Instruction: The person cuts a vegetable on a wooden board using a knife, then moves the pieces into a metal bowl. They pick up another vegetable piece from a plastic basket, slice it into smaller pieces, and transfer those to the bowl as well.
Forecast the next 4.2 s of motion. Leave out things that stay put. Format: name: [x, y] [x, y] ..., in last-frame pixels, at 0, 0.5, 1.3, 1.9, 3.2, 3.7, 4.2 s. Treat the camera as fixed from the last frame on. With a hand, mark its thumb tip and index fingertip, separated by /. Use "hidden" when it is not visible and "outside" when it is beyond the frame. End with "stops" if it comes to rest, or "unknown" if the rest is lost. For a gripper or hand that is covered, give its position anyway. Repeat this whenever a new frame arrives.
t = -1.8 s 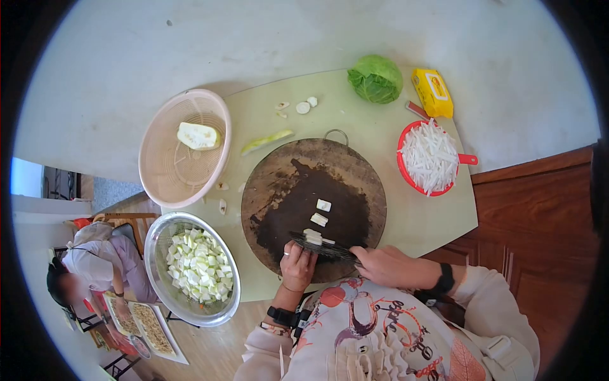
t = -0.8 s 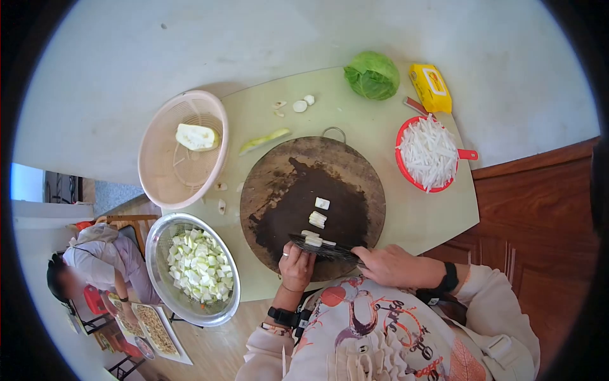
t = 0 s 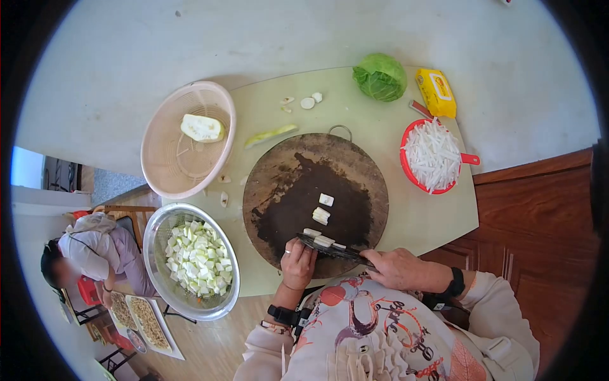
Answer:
black cleaver: [335, 251] [323, 239] [320, 246] [330, 252] [336, 251] [329, 248] [329, 245]
right hand: [369, 272]/[367, 256] [349, 259]/[353, 247] [349, 267]/[352, 254] [365, 273]/[364, 256] [369, 271]/[367, 254] [358, 268]/[359, 253] [358, 265]/[359, 250]

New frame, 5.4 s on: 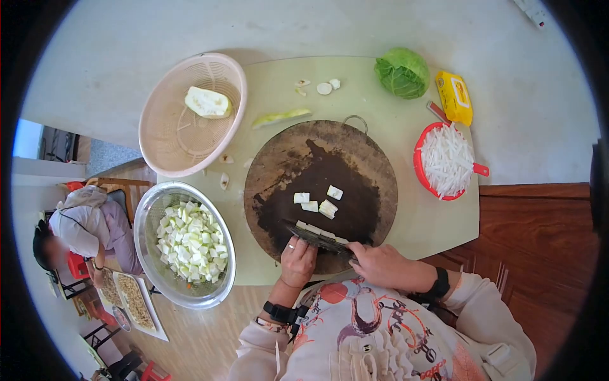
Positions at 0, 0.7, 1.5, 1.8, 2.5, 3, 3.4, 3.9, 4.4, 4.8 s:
black cleaver: [323, 241] [339, 247] [335, 211] [318, 225] [344, 199] [363, 190] [391, 226] [392, 229] [388, 220] [368, 217]
bunch of diced gourd pieces: [317, 215] [322, 210] hidden hidden [304, 216] [301, 221] [306, 213] stops
left hand: [313, 249]/[315, 239] [313, 248]/[316, 237] [295, 220]/[289, 203] [260, 206]/[293, 193] [293, 206]/[304, 202] [282, 214]/[296, 211] [324, 234]/[327, 222] [352, 263]/[351, 258] [349, 260]/[347, 256] [292, 225]/[296, 218]
right hand: [352, 266]/[351, 247] [366, 273]/[368, 258] [360, 242]/[360, 241] [346, 244]/[348, 249] [363, 226]/[365, 239] [374, 223]/[375, 230] [396, 255]/[395, 261] [395, 258]/[394, 261] [393, 248]/[393, 251] [371, 244]/[374, 248]

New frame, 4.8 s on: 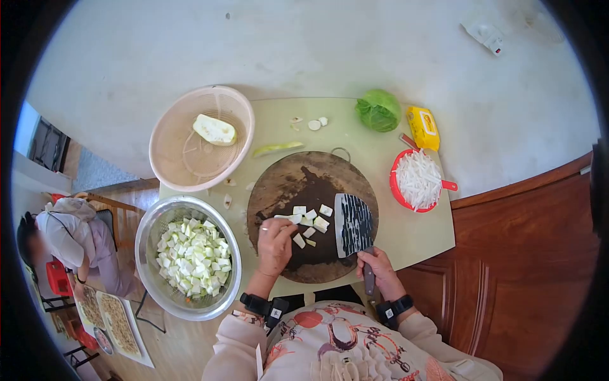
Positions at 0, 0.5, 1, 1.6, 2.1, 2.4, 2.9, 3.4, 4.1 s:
black cleaver: [355, 230] [332, 230] [303, 227] [206, 263] [255, 230] [326, 208] [343, 209] [348, 204] [328, 220]
long pale green gourd strip: [278, 147] [278, 147] [278, 147] [278, 147] [278, 147] [278, 147] [283, 148] [285, 133] [287, 223]
bunch of diced gourd pieces: [307, 223] [310, 218] [284, 221] hidden hidden hidden hidden hidden hidden
left hand: [292, 236]/[297, 228] [320, 232]/[299, 208] [308, 226]/[283, 208] [168, 265]/[155, 264] [192, 255]/[185, 247] [262, 200]/[259, 189] [272, 155]/[275, 147] [292, 143]/[290, 138] [292, 240]/[282, 222]
right hand: [359, 252]/[362, 256] [339, 253]/[341, 256] [310, 257]/[313, 257] [239, 287]/[238, 274] [282, 260]/[283, 249] [340, 240]/[343, 230] [354, 236]/[359, 225] [358, 231]/[366, 224] [344, 245]/[345, 226]

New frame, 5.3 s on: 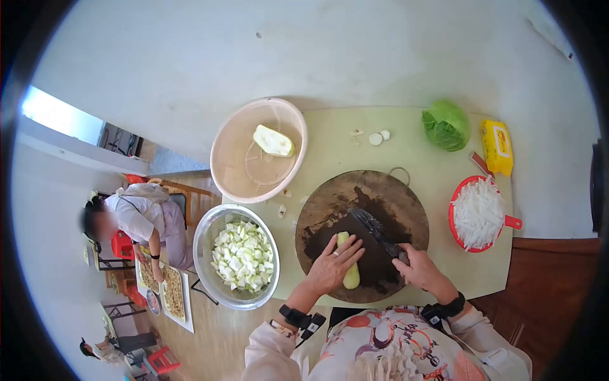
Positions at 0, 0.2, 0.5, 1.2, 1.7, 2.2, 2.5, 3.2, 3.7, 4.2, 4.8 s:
black cleaver: [377, 233] [383, 232] [386, 231] [375, 234] [370, 240] [373, 238] [377, 233] [379, 228] [380, 226] [383, 221] [389, 220]
left hand: [345, 266]/[362, 247] [348, 262]/[363, 244] [336, 272]/[351, 254] [355, 273]/[346, 256] [356, 266]/[347, 252] [357, 270]/[349, 254] [347, 263]/[345, 256] [344, 259]/[343, 256] [345, 258]/[341, 255] [341, 258]/[338, 256] [342, 260]/[338, 259]
right hand: [394, 263]/[396, 250] [398, 256]/[401, 245] [399, 255]/[401, 245] [393, 259]/[393, 244] [387, 269]/[384, 246] [387, 265]/[385, 246] [391, 262]/[393, 242] [396, 258]/[397, 241] [400, 255]/[400, 231] [401, 248]/[405, 228] [402, 252]/[408, 232]

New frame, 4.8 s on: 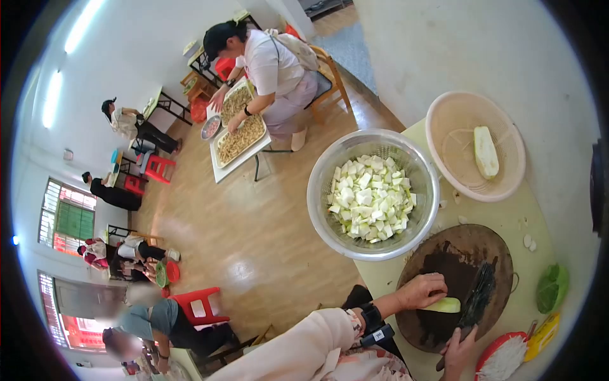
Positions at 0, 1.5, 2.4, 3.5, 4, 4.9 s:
black cleaver: [478, 300] [456, 320] [449, 331] [452, 327] [447, 326] [445, 334]
long pale green gourd strip: [440, 305] [453, 305] [454, 303] hidden hidden hidden
left hand: [443, 296]/[443, 293] [443, 307]/[453, 306] [437, 312]/[451, 308] [443, 312]/[454, 308] [441, 313]/[452, 310] [438, 314]/[451, 309]
right hand: [459, 331]/[473, 322] [446, 353]/[459, 341] [438, 370]/[455, 355] [440, 363]/[454, 352] [432, 364]/[449, 351] [431, 370]/[447, 358]

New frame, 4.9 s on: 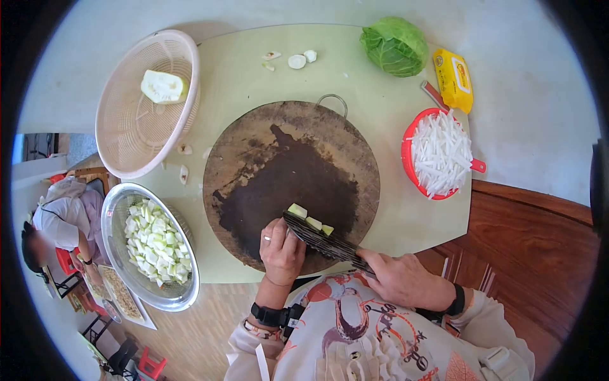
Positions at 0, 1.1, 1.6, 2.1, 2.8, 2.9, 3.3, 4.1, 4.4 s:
black cleaver: [325, 244] [318, 240] [313, 240] [309, 237] [322, 251] [322, 251] [304, 236] [311, 246] [313, 233]
left hand: [298, 236]/[297, 223] [296, 235]/[295, 224] [296, 239]/[293, 230] [294, 237]/[293, 228] [293, 243]/[293, 232] stops
right hand: [366, 278]/[363, 253] [358, 277]/[354, 252] [357, 278]/[354, 254] [347, 269]/[345, 246] [365, 288]/[360, 263] [365, 289]/[360, 264] [340, 266]/[337, 245] [353, 280]/[347, 256] [345, 267]/[344, 245]

